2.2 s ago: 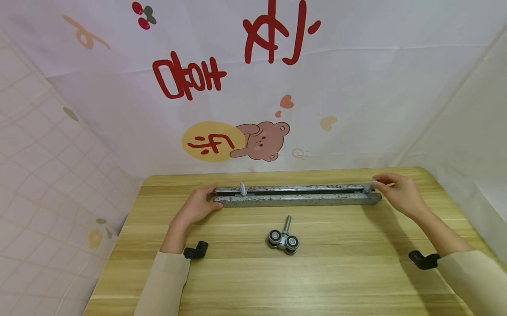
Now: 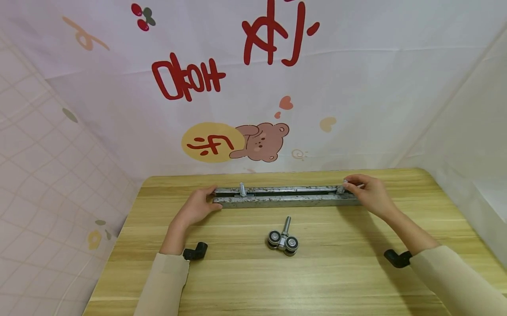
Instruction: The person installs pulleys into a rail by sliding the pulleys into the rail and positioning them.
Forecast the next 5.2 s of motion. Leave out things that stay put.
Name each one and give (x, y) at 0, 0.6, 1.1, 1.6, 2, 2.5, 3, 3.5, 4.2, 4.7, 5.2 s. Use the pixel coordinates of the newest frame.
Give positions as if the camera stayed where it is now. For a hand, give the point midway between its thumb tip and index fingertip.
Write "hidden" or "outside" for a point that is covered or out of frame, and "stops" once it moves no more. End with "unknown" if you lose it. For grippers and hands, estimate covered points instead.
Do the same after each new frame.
metal roller pulley with bolt: (340, 191) (336, 191) (330, 191) (327, 191) (323, 191) (315, 191) (308, 191) (303, 192) (297, 192) stops
right hand: (347, 182) (342, 183) (336, 183) (332, 183) (329, 183) (319, 183) (312, 184) (306, 185) (300, 185) (304, 184) (303, 202)

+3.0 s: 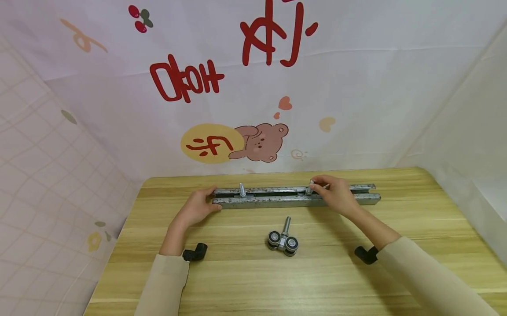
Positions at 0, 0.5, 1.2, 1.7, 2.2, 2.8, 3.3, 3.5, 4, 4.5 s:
metal roller pulley with bolt: (308, 191) (303, 192) (297, 192) stops
right hand: (312, 184) (306, 185) (299, 185) (303, 184) (303, 203) (293, 222) (288, 225) (288, 226) (294, 228) (290, 233)

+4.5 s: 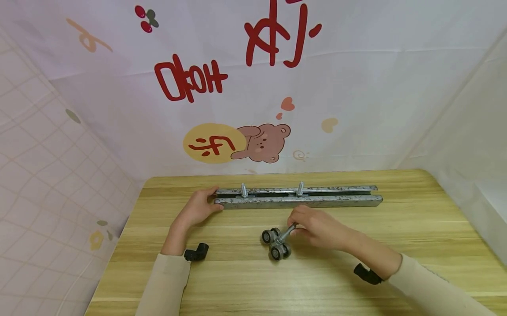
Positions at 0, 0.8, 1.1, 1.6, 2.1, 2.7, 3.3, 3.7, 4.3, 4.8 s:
metal roller pulley with bolt: (278, 241) (284, 240) (295, 237) (311, 233) (327, 229) (343, 223) (358, 220) (368, 218) (379, 215) (390, 213)
right hand: (291, 233) (289, 237) (302, 232) (320, 227) (336, 225) (353, 218) (370, 214) (380, 212) (393, 208) (404, 205)

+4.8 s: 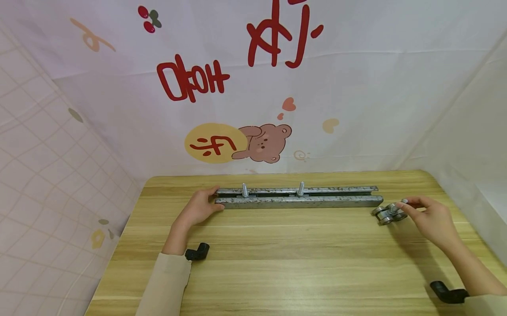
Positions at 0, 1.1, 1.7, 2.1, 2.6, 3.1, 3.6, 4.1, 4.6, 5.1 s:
metal roller pulley with bolt: (391, 213) (404, 204) (398, 197) (393, 196) (390, 196) (389, 196) (389, 196) (388, 195) (383, 195) (382, 194)
right hand: (405, 206) (419, 193) (410, 187) (403, 185) (400, 186) (399, 186) (398, 186) (397, 184) (392, 185) (390, 185)

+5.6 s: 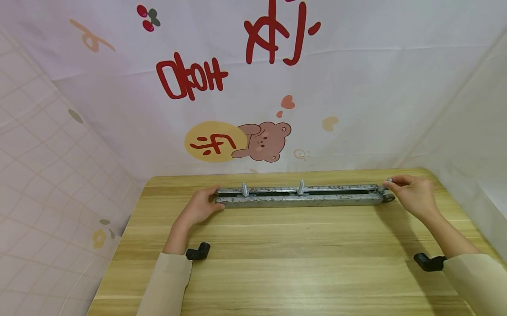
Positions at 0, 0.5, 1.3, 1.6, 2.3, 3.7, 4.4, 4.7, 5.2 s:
metal roller pulley with bolt: (382, 192) (382, 192) (382, 192) (382, 192) (382, 192) (379, 191) (373, 191) stops
right hand: (389, 183) (389, 183) (389, 183) (389, 182) (390, 182) (387, 182) (380, 183) stops

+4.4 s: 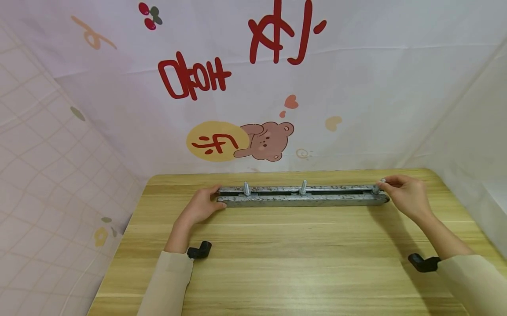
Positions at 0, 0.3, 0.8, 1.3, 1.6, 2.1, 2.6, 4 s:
metal roller pulley with bolt: (376, 191) (374, 191) (372, 191) (365, 191) (362, 191) stops
right hand: (383, 183) (380, 184) (380, 183) (372, 184) (367, 183) (365, 184) (364, 184) (375, 176)

